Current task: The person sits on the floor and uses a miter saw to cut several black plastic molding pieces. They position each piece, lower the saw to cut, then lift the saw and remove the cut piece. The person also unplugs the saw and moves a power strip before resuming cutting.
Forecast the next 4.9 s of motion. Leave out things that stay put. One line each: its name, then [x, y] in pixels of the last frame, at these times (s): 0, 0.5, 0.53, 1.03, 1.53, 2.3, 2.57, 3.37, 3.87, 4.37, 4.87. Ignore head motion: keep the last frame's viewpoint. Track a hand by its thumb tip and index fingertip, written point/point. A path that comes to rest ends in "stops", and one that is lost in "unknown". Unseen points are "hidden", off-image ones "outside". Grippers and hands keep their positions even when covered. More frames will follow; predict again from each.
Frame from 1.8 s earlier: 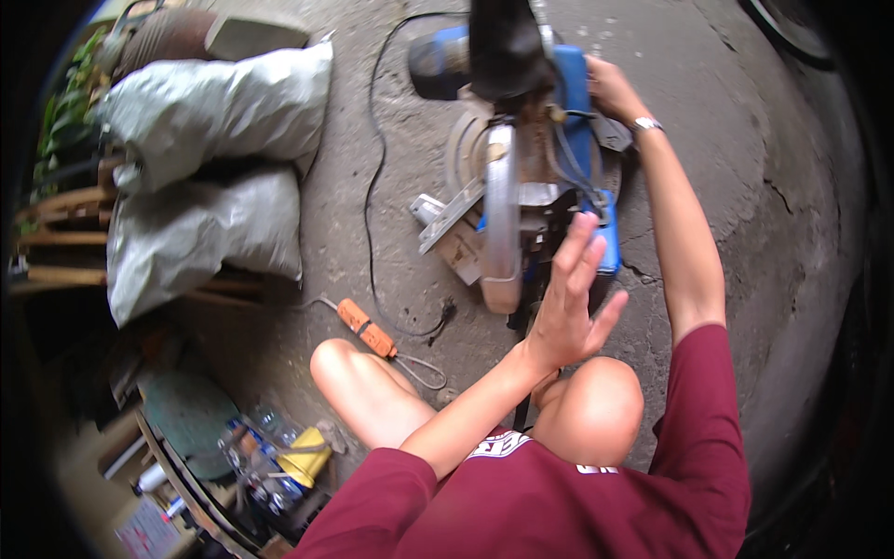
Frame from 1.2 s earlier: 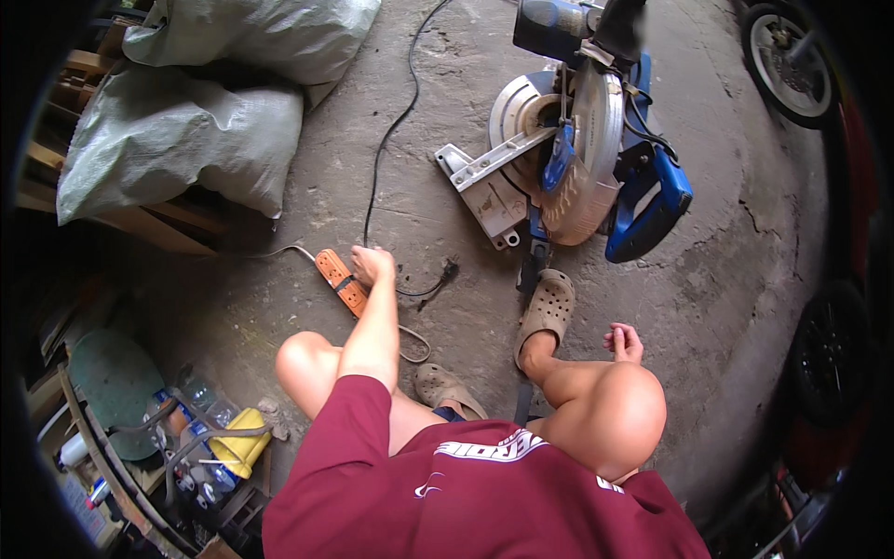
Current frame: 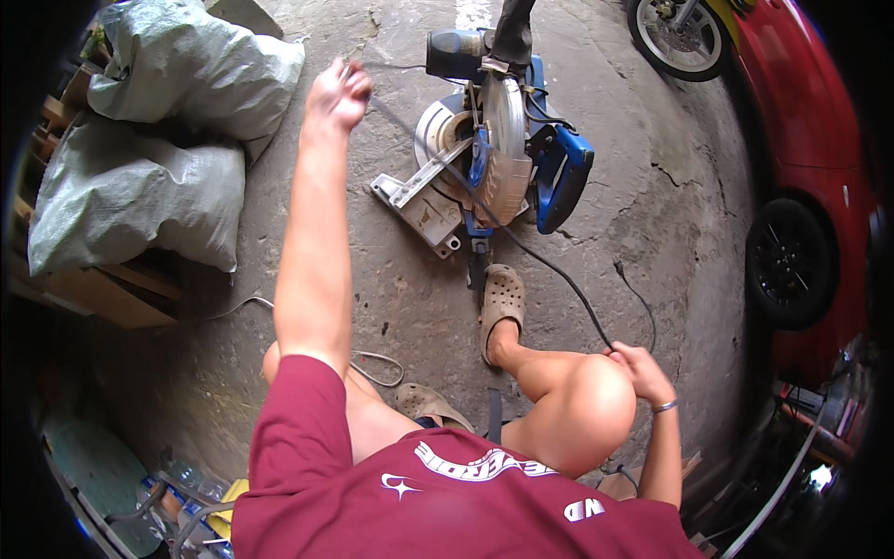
black power cord: [482, 207] [528, 177] [530, 175] [543, 221] [682, 209] [539, 275] [584, 300] [562, 285] [574, 268] [621, 239] [521, 181]
left hand: [343, 59]/[360, 65] outside outside outside [608, 297]/[649, 284] [528, 243]/[523, 253] [567, 254]/[567, 265] [457, 262]/[450, 266] [474, 240]/[474, 232] [477, 235]/[471, 231] [489, 244]/[506, 250]
right hand: [608, 353]/[601, 356] [594, 322]/[582, 327] [594, 319]/[584, 324] [582, 293]/[565, 293] [698, 107]/[673, 108] [540, 304]/[545, 329] [641, 335]/[645, 357] [544, 273]/[553, 282] [568, 204]/[567, 219] [615, 143]/[619, 166] [527, 217]/[532, 219]

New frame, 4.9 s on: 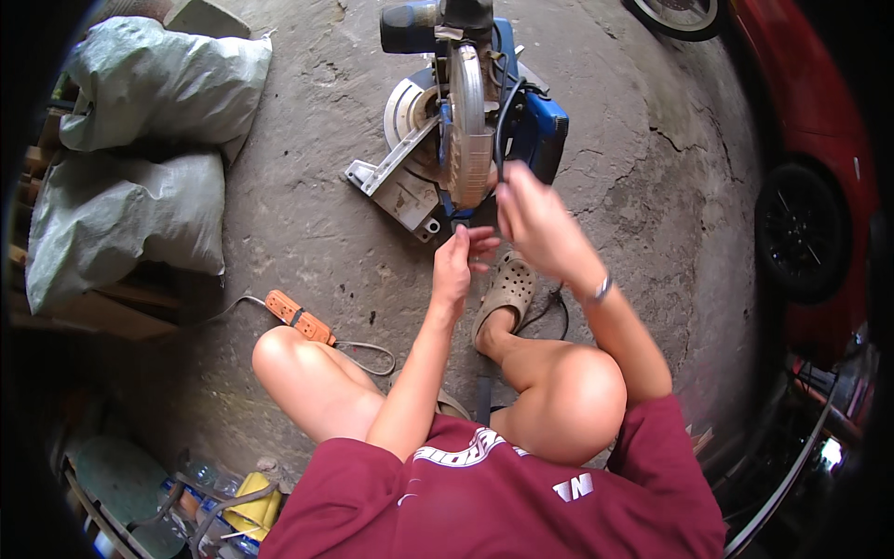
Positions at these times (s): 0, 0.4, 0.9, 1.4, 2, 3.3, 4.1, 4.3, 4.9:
black power cord: [500, 154] [479, 281] [489, 280] [503, 236] [580, 144] [514, 156] [513, 156] [508, 152] [519, 150]
left hand: [465, 226]/[487, 230] [480, 228]/[483, 234] [459, 226]/[455, 217] [445, 220]/[443, 213] [458, 221]/[449, 222] [474, 232]/[462, 211] [466, 217]/[462, 205] [463, 215]/[461, 203] [460, 210]/[457, 202]
right hand: [499, 196]/[507, 197] [494, 304]/[502, 324] [526, 322]/[513, 308] [512, 243]/[519, 239] [606, 141]/[624, 137] [482, 217]/[483, 210] [467, 209]/[480, 207] stops

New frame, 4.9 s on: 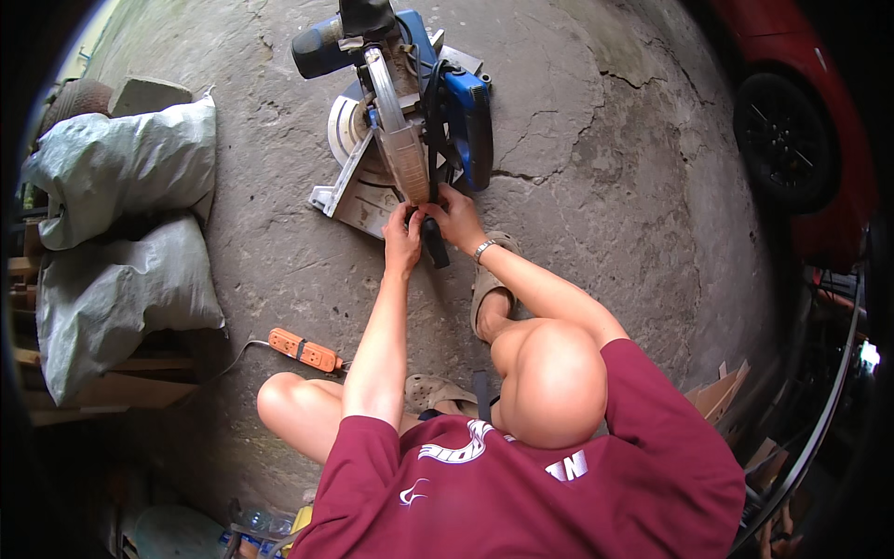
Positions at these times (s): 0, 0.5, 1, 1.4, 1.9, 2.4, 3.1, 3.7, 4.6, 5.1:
orange power strip: [303, 349] [303, 349] [303, 349] [303, 349] [303, 349] [303, 349] [277, 330] [293, 322] hidden hidden
left hand: [417, 208]/[413, 201] [411, 200]/[404, 197] [375, 208]/[380, 204] [395, 220]/[398, 212] [372, 282]/[355, 285] [362, 349]/[349, 380] [308, 310]/[317, 334] [308, 319]/[333, 312] unknown
right hand: [423, 201]/[433, 200] [434, 199]/[435, 191] [483, 276]/[493, 281] [603, 309]/[586, 323] [453, 84]/[473, 95] [464, 76]/[479, 87] [462, 79]/[476, 88] [463, 88]/[486, 90] unknown

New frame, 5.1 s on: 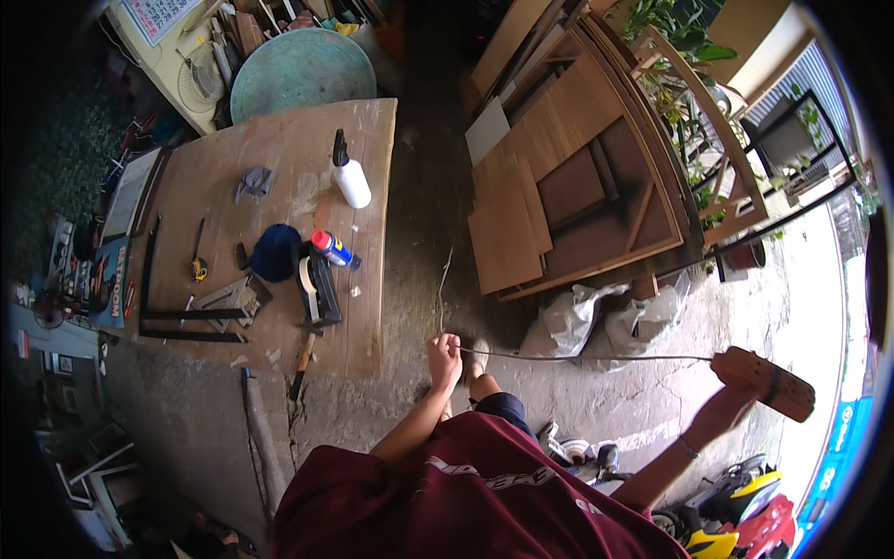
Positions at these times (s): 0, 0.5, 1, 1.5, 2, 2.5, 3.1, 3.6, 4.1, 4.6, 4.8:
orange power strip: [764, 383] [767, 242] [615, 75] outside outside outside outside outside outside outside outside
left hand: [462, 340]/[458, 341] [456, 217]/[457, 218] [453, 96]/[458, 96] outside [417, 35]/[421, 41] outside outside outside outside outside outside
right hand: [747, 393]/[750, 373] [748, 241]/[763, 252] [600, 86]/[615, 86] outside outside outside outside outside outside/[538, 1] outside outside

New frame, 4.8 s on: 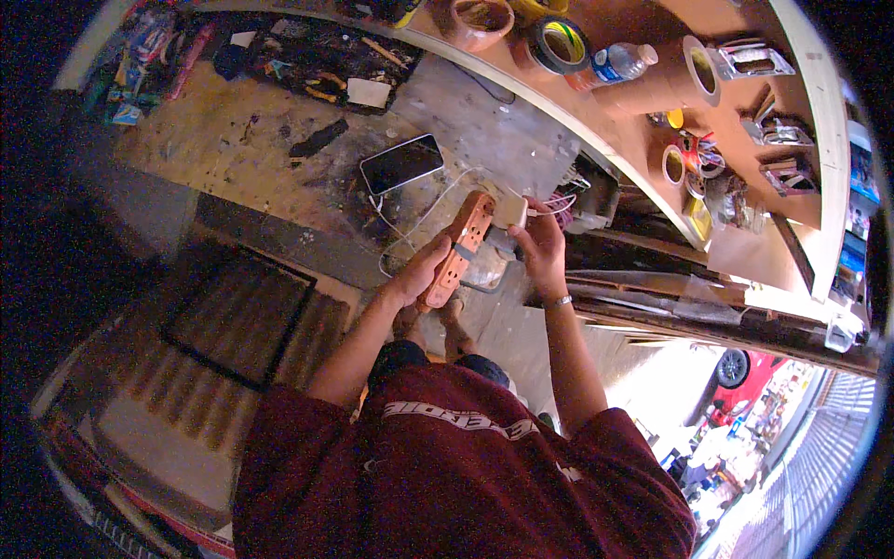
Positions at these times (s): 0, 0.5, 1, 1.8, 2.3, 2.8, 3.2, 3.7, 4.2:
orange power strip: [460, 249] [459, 252] [471, 205] hidden hidden hidden hidden hidden hidden
white phone charger: [510, 211] [494, 206] [510, 173] hidden hidden hidden hidden hidden hidden
left hand: [446, 235]/[463, 232] [452, 227]/[467, 236] [394, 249]/[404, 246] [540, 333]/[533, 331] [577, 341]/[570, 340] [679, 367]/[675, 364] [694, 378]/[691, 373] [689, 354]/[685, 351] [731, 367]/[728, 367]
right hand: [510, 228]/[523, 200] [493, 218]/[509, 194] [515, 202]/[533, 187] [543, 422]/[538, 422] [577, 428]/[571, 425] [646, 426]/[642, 425] [686, 411]/[683, 410] [711, 405]/[709, 403] [724, 397]/[722, 398]

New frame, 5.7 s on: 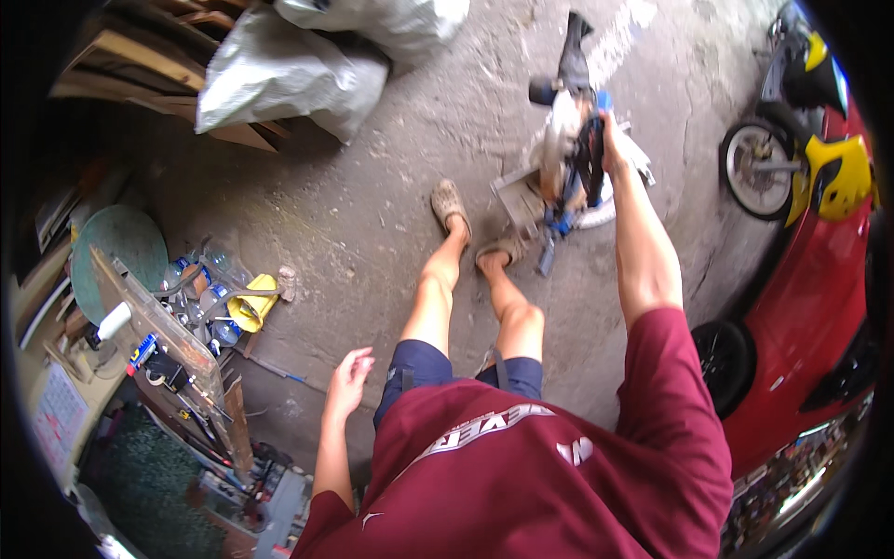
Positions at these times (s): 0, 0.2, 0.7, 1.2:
blue and silver miter saw: [573, 165] [595, 188] [608, 271] [463, 300]
left hand: [362, 358]/[365, 350] [345, 385]/[352, 382] [417, 420]/[424, 417] [388, 375]/[399, 374]
right hand: [594, 114]/[590, 134] [638, 172]/[630, 193] [608, 253]/[615, 269] [488, 336]/[515, 326]

